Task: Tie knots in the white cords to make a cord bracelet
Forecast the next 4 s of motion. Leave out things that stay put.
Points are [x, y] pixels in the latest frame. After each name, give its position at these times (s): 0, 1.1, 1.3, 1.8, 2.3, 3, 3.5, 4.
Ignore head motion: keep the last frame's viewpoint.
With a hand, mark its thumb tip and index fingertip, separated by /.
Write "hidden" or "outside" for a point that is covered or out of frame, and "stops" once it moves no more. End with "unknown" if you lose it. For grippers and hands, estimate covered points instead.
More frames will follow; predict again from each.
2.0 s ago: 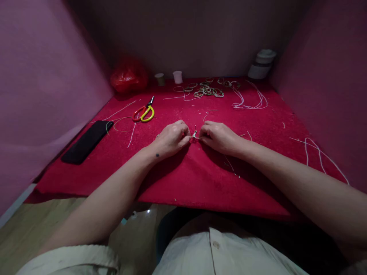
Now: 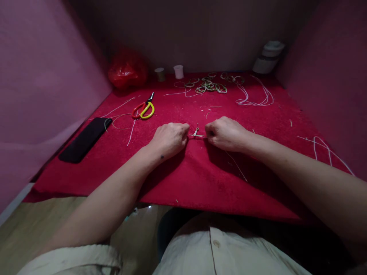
left hand: [184, 136]/[185, 138] [193, 135]/[194, 136] [194, 136]/[196, 136] [198, 135]/[197, 140] [198, 135]/[198, 138] [198, 135]/[198, 139] [196, 137]/[197, 141] [196, 138]/[197, 142]
right hand: [212, 136]/[209, 139] [203, 134]/[201, 137] [204, 134]/[204, 136] [210, 134]/[210, 136] [204, 134]/[203, 138] [202, 136]/[203, 140] [205, 137]/[203, 142] [205, 138]/[203, 142]

